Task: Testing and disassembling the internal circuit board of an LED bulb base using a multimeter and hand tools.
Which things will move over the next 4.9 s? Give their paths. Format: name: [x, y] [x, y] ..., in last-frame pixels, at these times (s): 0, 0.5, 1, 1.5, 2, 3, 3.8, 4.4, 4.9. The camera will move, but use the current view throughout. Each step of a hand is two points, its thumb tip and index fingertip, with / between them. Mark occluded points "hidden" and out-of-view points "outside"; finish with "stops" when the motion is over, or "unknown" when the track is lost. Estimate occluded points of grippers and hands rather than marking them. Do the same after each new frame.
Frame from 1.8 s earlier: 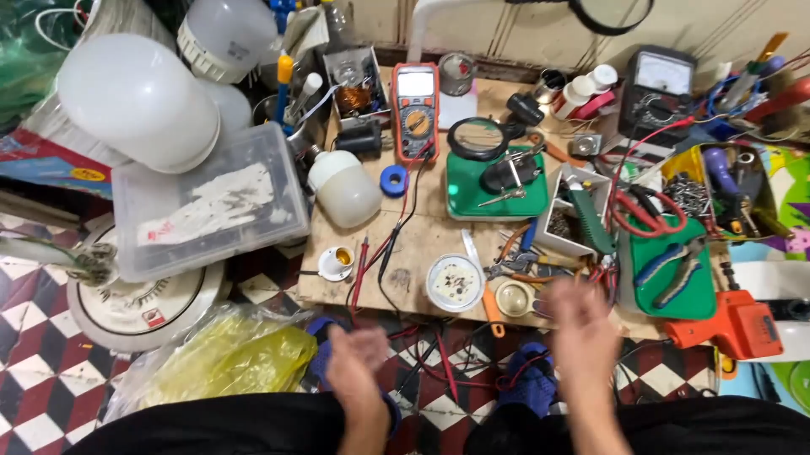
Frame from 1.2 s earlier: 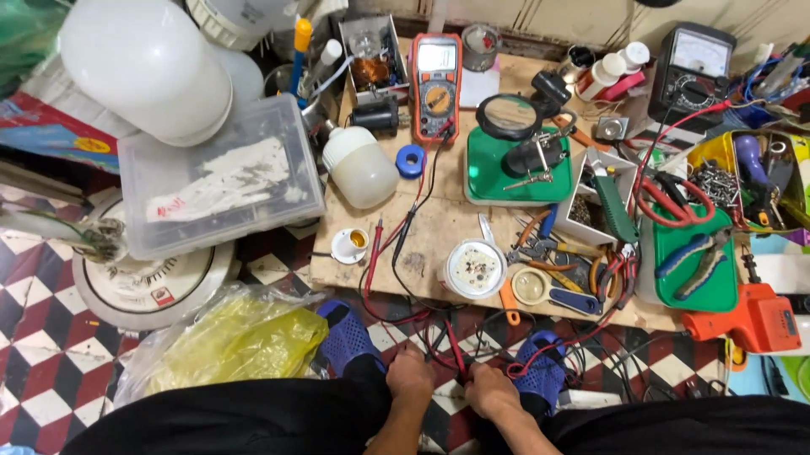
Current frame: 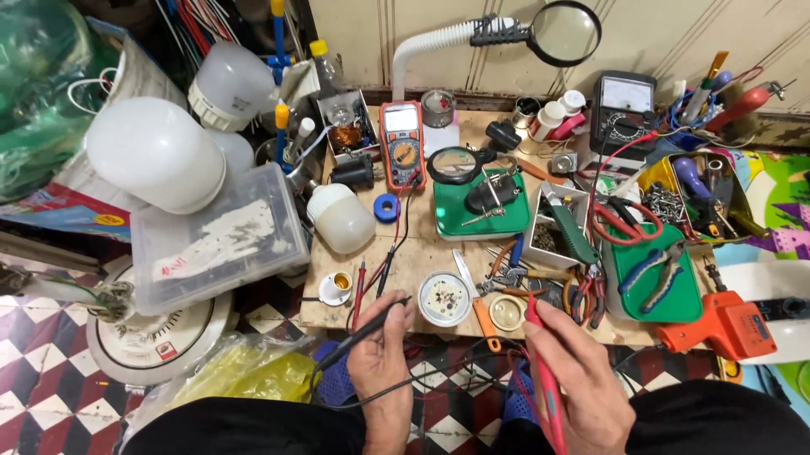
black multimeter probe: [361, 335] [385, 320] [392, 318] stops
red multimeter probe: [545, 375] [506, 309] [491, 302] stops
left hand: [396, 313]/[395, 296] [419, 308]/[414, 296] [422, 301]/[421, 288] [423, 300]/[424, 288] stops
right hand: [520, 347]/[527, 325] [477, 303]/[474, 287] [457, 299]/[458, 289] [458, 301]/[460, 289] [454, 303]/[455, 293] stops

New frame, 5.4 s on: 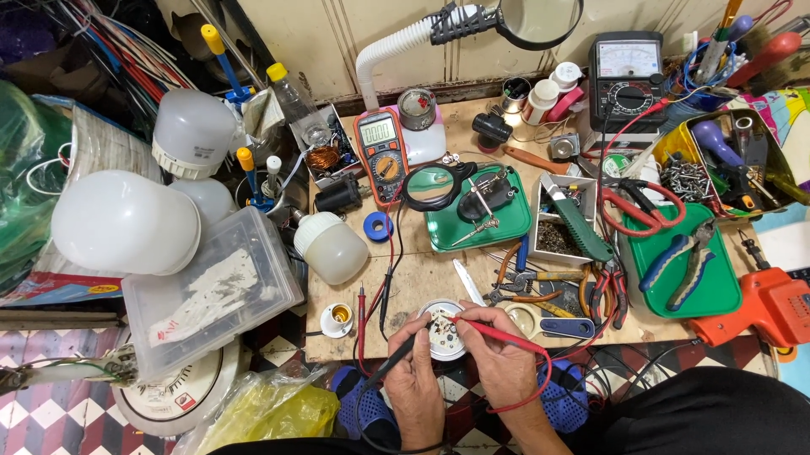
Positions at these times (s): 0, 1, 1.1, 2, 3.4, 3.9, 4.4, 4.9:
black multimeter probe: [396, 358] [396, 357] [395, 355] [396, 355] [381, 376] [386, 383] [392, 382] [395, 379]
red multimeter probe: [501, 335] [501, 335] [501, 335] [504, 338] [519, 339] [523, 350] [534, 358] [533, 361]
left hand: [426, 338]/[429, 325] [425, 338]/[428, 325] [426, 337]/[429, 325] [421, 337]/[426, 325] [408, 355]/[415, 339] [412, 363]/[417, 345] [422, 363]/[428, 350] [430, 360]/[435, 347]
right hand: [460, 331]/[460, 318] [460, 330]/[459, 319] [459, 330]/[460, 318] [462, 331]/[463, 319] [488, 328]/[488, 315] [489, 337]/[490, 325] [498, 349]/[498, 334] [495, 352]/[494, 337]

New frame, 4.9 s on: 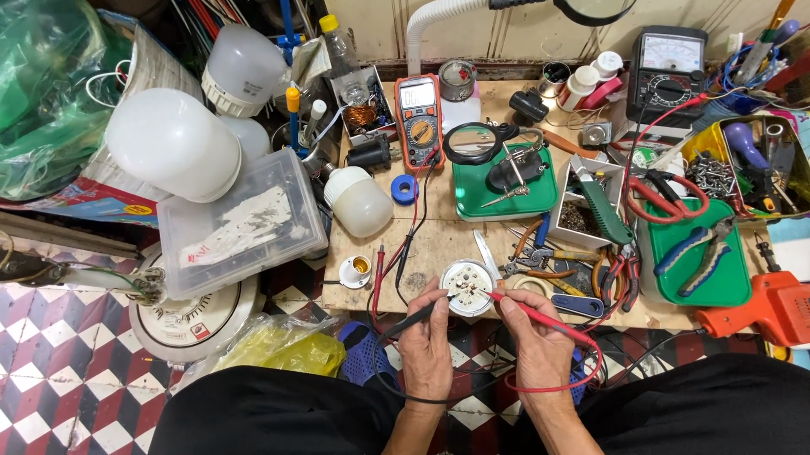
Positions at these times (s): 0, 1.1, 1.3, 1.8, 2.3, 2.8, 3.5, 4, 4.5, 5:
right hand: [507, 306]/[507, 294] [498, 315]/[499, 304] [498, 314]/[498, 305] [496, 316]/[495, 308] [494, 317]/[493, 308] [495, 315]/[495, 306] stops

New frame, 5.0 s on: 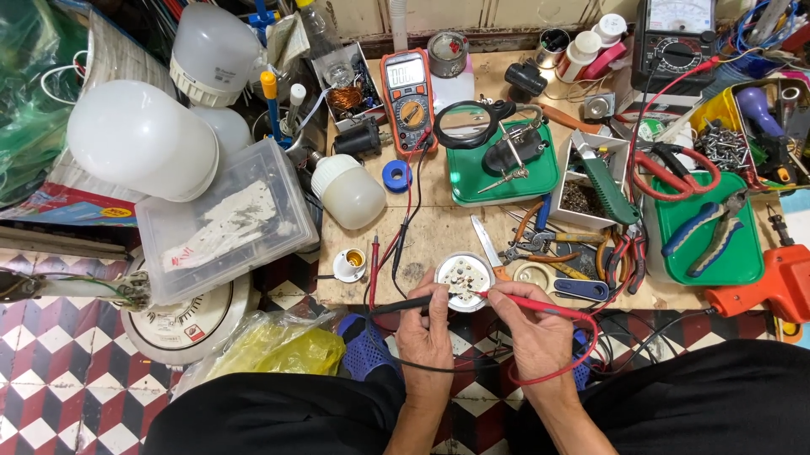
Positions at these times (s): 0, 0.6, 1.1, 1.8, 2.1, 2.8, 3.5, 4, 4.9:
black multimeter probe: [405, 303] [409, 306] [406, 303] [406, 303] [407, 302] [407, 304] [406, 303] [407, 301] [408, 370]
red multimeter probe: [538, 305] [538, 304] [534, 302] [535, 302] [536, 303] [537, 303] [537, 302] [538, 300] [498, 392]
left hand: [444, 297]/[446, 290] [446, 298]/[447, 293] [443, 296]/[442, 288] [442, 297]/[443, 289] [443, 296]/[445, 291] [443, 295]/[447, 291] [444, 297]/[448, 291] [445, 295]/[447, 289] [419, 350]/[421, 332]
right hand: [495, 300]/[492, 291] [495, 301]/[495, 294] [497, 299]/[496, 291] [496, 301]/[496, 292] [495, 301]/[495, 293] [495, 301]/[495, 292] [496, 300]/[495, 293] [497, 298]/[497, 289] [486, 374]/[481, 361]

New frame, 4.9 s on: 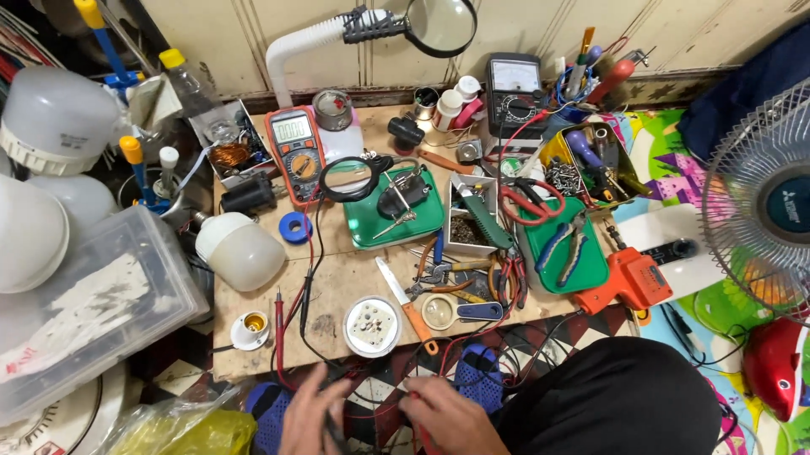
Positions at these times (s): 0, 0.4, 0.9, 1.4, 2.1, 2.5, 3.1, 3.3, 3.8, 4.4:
red multimeter probe: [424, 432] [394, 408] hidden hidden hidden hidden hidden hidden hidden hidden
green utility knife: [482, 216] [482, 216] [482, 216] [482, 216] [494, 207] [491, 302] [409, 363] [403, 362] stops
left hand: [344, 405]/[344, 385] [352, 411]/[357, 382] [406, 346]/[354, 282] [397, 346]/[366, 286] [402, 348]/[365, 290] [402, 342]/[356, 290] [403, 340]/[355, 294] [403, 344]/[357, 296] stops
right hand: [411, 416]/[405, 404] [421, 429]/[409, 414] [605, 308]/[601, 272] [694, 295]/[683, 278] [490, 205]/[497, 196] [506, 272]/[481, 248] [410, 371]/[406, 330] [404, 373]/[412, 317] [407, 366]/[416, 304] [404, 365]/[408, 301]

